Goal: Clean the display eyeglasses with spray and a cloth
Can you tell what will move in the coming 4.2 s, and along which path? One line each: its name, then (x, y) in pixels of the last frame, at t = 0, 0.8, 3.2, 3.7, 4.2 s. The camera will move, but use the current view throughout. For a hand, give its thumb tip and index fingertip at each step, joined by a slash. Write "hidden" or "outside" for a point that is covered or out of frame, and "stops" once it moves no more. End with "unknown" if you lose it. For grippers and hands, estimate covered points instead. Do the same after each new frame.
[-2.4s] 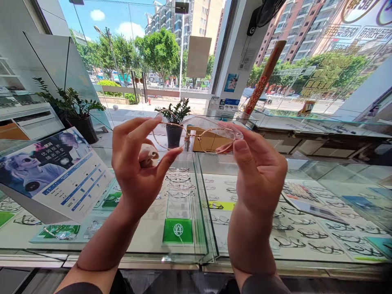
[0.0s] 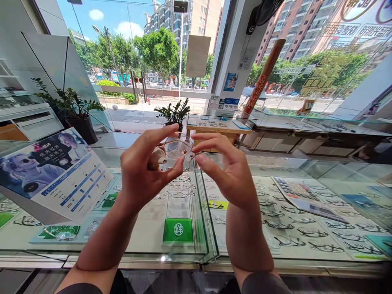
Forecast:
thin metal-framed eyeglasses: (179, 153) (190, 136) hidden (146, 184) (147, 187)
left hand: (184, 158)/(176, 128) (182, 149)/(182, 146) unknown
right hand: (196, 157)/(193, 155) (197, 146)/(196, 147) (221, 165)/(224, 167) (175, 221)/(187, 218) (189, 238)/(196, 230)

